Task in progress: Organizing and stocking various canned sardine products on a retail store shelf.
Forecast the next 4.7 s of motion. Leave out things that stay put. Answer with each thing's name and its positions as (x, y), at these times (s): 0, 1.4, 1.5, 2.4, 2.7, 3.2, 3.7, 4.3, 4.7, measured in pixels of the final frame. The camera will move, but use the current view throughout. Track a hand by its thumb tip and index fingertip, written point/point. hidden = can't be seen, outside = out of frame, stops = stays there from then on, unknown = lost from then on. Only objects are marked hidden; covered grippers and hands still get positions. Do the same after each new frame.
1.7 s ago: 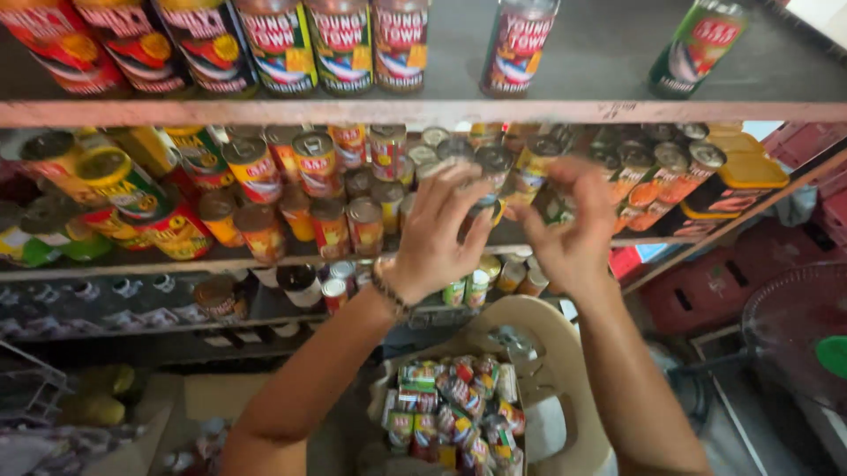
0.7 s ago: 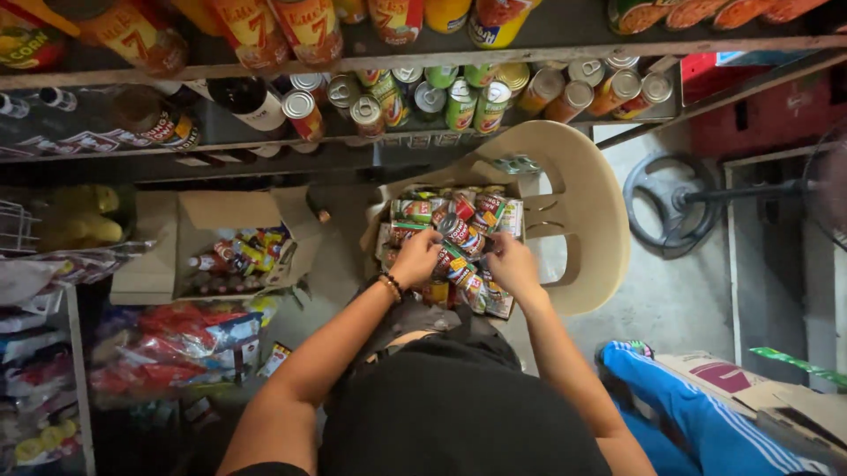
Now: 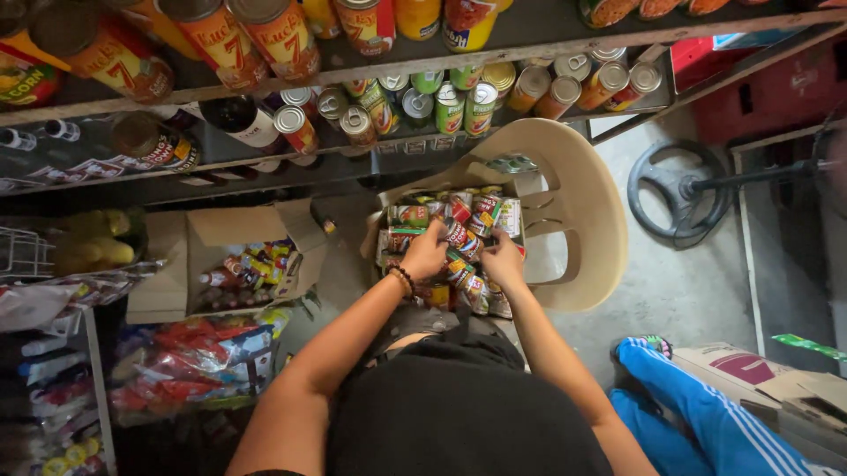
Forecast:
red Young's Town sardine can: (463, 239) (486, 112) (512, 40) hidden hidden hidden hidden hidden hidden
left hand: (445, 242)/(445, 230) (484, 167)/(489, 82) (504, 117)/outside unknown
right hand: (482, 251)/(494, 229) (481, 174)/(506, 114) (497, 131)/(534, 47) unknown

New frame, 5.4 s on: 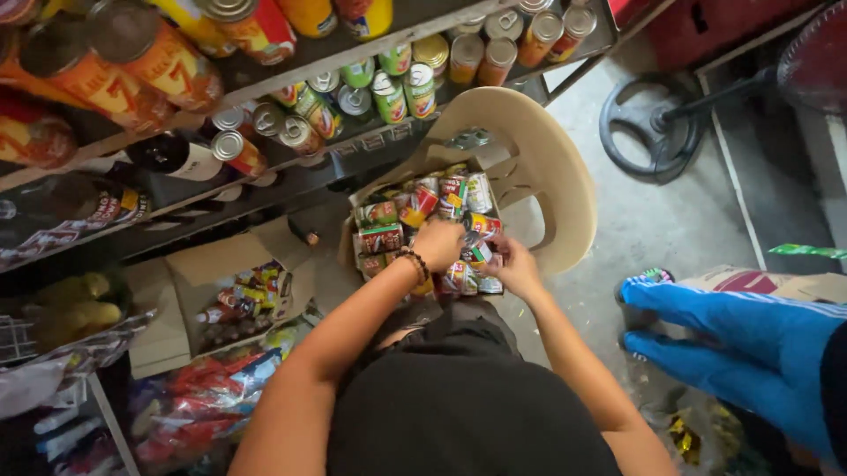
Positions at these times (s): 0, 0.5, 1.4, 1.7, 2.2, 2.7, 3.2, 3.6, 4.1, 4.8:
red Young's Town sardine can: (478, 253) (476, 255) (470, 208) (433, 175) hidden hidden hidden hidden hidden hidden
left hand: (460, 243)/(458, 241) (460, 246)/(469, 239) (470, 214)/(472, 195) (455, 190)/(453, 156) (388, 65)/outside unknown
right hand: (481, 264)/(490, 243) (479, 277)/(488, 251) (473, 240)/(474, 209) (462, 210)/(464, 170) (417, 110)/outside unknown

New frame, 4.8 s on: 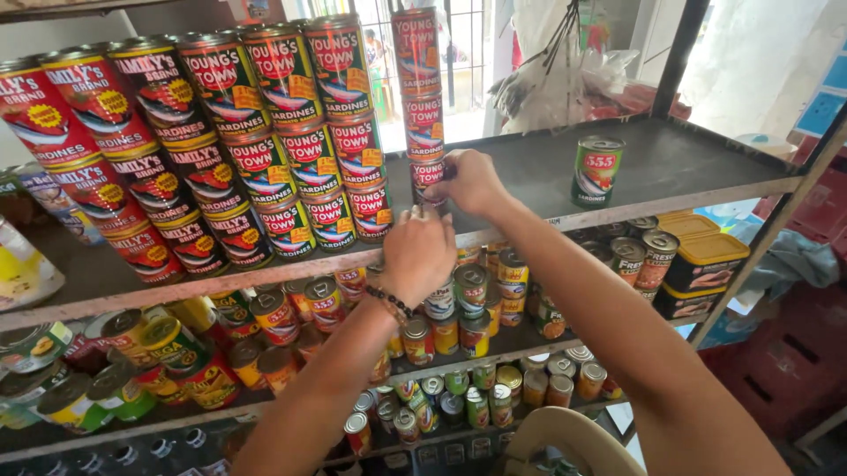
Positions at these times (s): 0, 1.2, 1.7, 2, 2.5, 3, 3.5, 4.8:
red Young's Town sardine can: (429, 182) (400, 166) (404, 172) stops
red Young's Town sardine can: (423, 127) (394, 111) (394, 127) stops
red Young's Town sardine can: (417, 53) (388, 37) (373, 65) (373, 65) hidden hidden hidden hidden
red Young's Town sardine can: hidden hidden hidden hidden hidden outside outside (493, 305)
left hand: (450, 221)/(434, 220) (447, 220)/(436, 228) (450, 225)/(437, 227) (471, 311)/(467, 298) outside outside outside (508, 338)/(474, 277)
right hand: (432, 196)/(436, 174) (398, 175)/(411, 157) (419, 169)/(437, 147) (474, 284)/(471, 265) outside/(509, 471) outside outside (501, 350)/(504, 320)

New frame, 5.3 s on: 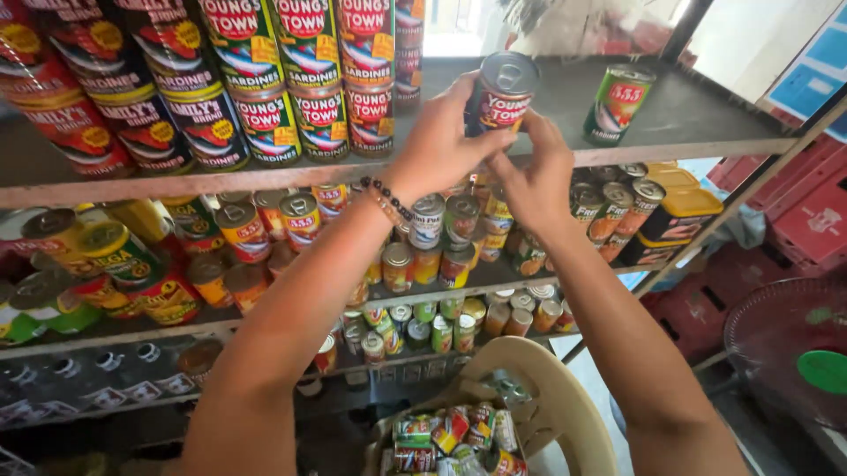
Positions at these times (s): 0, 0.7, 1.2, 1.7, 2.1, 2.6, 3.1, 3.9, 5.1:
red Young's Town sardine can: (500, 98) (488, 101) (492, 103) (486, 117) stops
red Young's Town sardine can: (416, 459) (416, 459) (416, 459) (416, 459) (416, 459) (416, 459) (416, 465) (439, 450) (490, 331)
left hand: (512, 137)/(495, 75) (497, 134)/(481, 99) (504, 134)/(467, 65) (476, 261)/(464, 218) (449, 364)/(444, 347) (424, 433)/(421, 429) (399, 461)/(390, 465) (442, 467)/(433, 451) (486, 353)/(488, 323)
right hand: (492, 153)/(514, 109) (484, 149)/(502, 121) (481, 148)/(510, 109) (485, 258)/(504, 225) (454, 362)/(455, 340) (436, 442)/(438, 428) outside/(433, 475) (449, 434)/(446, 431) (497, 351)/(495, 326)

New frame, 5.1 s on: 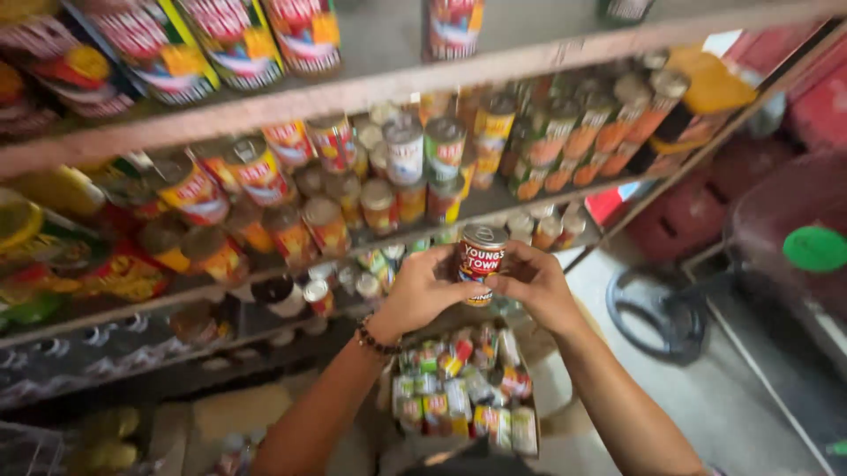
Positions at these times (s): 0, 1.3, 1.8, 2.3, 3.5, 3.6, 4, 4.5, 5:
red Young's Town sardine can: (482, 263) outside outside hidden hidden hidden hidden hidden hidden
red Young's Town sardine can: hidden hidden hidden hidden (479, 354) (479, 356) (481, 361) (503, 363) (522, 317)
left hand: (479, 287)/(480, 254) outside outside (438, 50)/(419, 15) (472, 383)/(471, 368) (473, 393)/(472, 380) (478, 382)/(483, 379) (503, 378)/(497, 371) (520, 345)/(520, 326)
right hand: (491, 281)/(489, 255) outside outside (539, 50)/(544, 18) (490, 358)/(503, 339) (491, 353)/(497, 334) (489, 348)/(491, 344) (506, 347)/(509, 348) (526, 332)/(523, 313)

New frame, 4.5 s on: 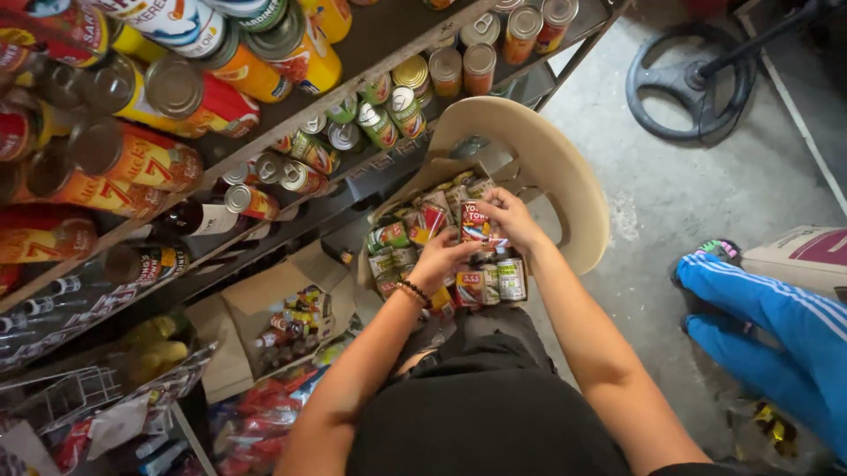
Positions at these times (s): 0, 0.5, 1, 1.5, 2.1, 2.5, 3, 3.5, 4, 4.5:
red Young's Town sardine can: (478, 225) (470, 186) (319, 33) hidden hidden hidden hidden hidden hidden hidden
left hand: (476, 243)/(473, 234) (466, 226)/(469, 197) (324, 130)/(281, 41) unknown
right hand: (479, 206)/(484, 205) (476, 205)/(475, 177) (343, 84)/(341, 17) unknown

